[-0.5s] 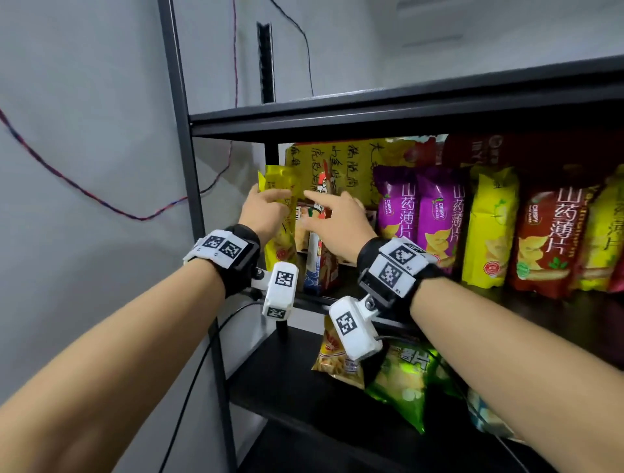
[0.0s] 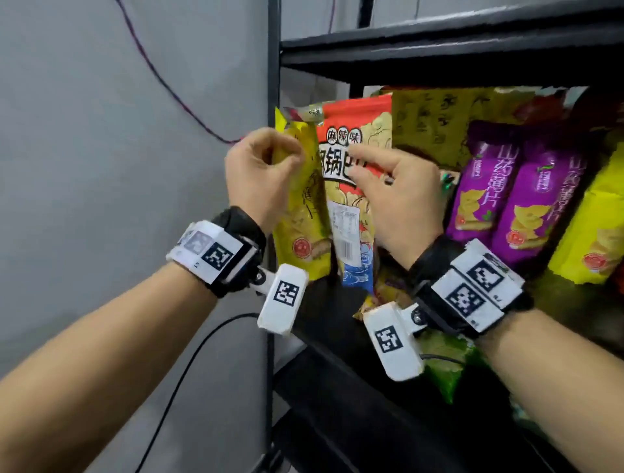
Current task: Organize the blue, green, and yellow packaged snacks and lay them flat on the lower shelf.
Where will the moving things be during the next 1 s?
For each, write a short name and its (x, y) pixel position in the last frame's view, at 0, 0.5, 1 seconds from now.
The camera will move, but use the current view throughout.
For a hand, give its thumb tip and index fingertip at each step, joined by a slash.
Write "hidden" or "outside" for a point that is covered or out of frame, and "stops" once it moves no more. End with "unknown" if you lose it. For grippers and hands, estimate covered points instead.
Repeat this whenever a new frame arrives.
yellow snack bag: (302, 200) outside outside
red and blue rice crust snack bag: (351, 187) outside outside
left hand: (305, 160)/(304, 144) outside outside
right hand: (356, 164)/(355, 141) outside/(84, 467) outside

